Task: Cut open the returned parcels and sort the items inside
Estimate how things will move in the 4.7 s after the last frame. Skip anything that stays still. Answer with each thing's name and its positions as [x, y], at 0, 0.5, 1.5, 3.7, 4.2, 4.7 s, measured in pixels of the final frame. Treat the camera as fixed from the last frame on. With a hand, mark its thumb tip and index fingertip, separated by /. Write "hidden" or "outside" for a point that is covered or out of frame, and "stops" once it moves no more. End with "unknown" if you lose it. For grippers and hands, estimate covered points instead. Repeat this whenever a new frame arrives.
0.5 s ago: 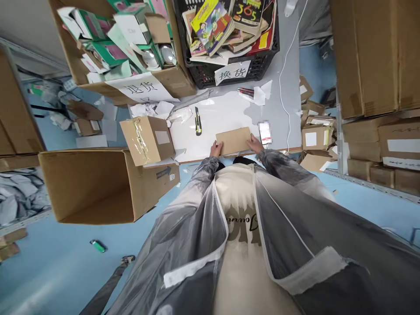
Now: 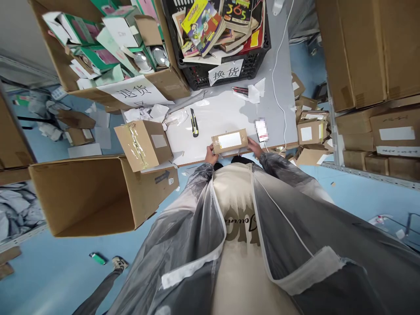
black and yellow utility knife: [194, 123] [193, 121] [229, 141] [189, 155] [216, 125] [231, 129]
left hand: [219, 154]/[216, 145] [204, 130]/[194, 128] [227, 145]/[224, 142] [189, 157]/[185, 157] [221, 141]/[214, 128] [226, 144]/[225, 127]

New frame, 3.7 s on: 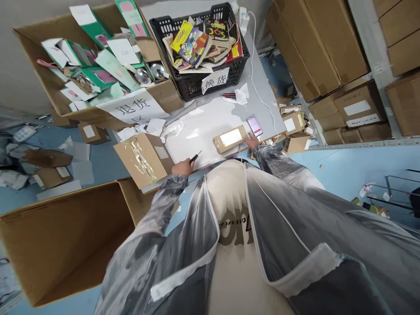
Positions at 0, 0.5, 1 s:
black and yellow utility knife: [194, 159] [215, 125] [229, 127]
left hand: [194, 161]/[189, 163] [222, 140]/[212, 129] [226, 142]/[222, 128]

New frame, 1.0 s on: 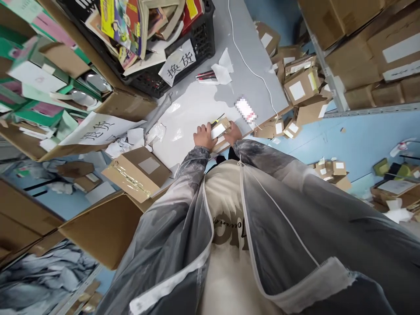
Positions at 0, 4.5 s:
black and yellow utility knife: [214, 123] [198, 151]
left hand: [216, 140]/[208, 123] [211, 153]/[205, 156]

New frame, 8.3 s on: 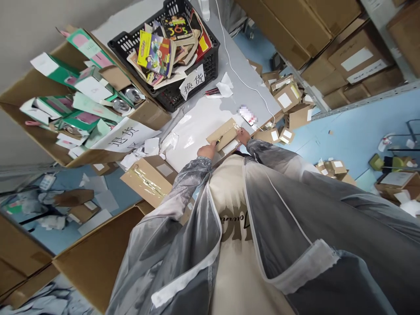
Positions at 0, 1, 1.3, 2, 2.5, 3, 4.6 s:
black and yellow utility knife: [216, 144] [203, 155] [203, 146] [207, 149] [203, 152] [214, 151] [220, 161]
left hand: [216, 148]/[215, 144] [203, 160]/[202, 159] [217, 148]/[205, 146] [219, 145]/[206, 147] [205, 152]/[204, 154] [217, 154]/[209, 153] [219, 162]/[216, 158]

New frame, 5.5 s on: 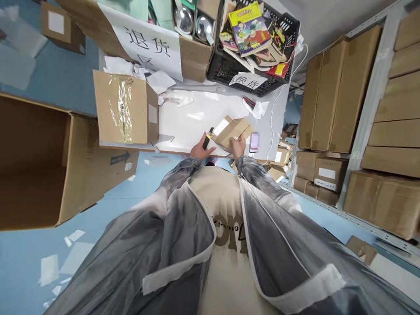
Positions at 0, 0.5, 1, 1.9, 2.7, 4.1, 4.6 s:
small cardboard parcel with white label: [230, 133] [227, 135] [219, 134] [220, 134] [221, 133] [223, 136] [222, 137]
black and yellow utility knife: [207, 139] [208, 130] [198, 137] hidden [204, 131] [202, 134] [204, 134]
left hand: [215, 148]/[205, 133] [219, 139]/[204, 121] [196, 138]/[192, 133] unknown

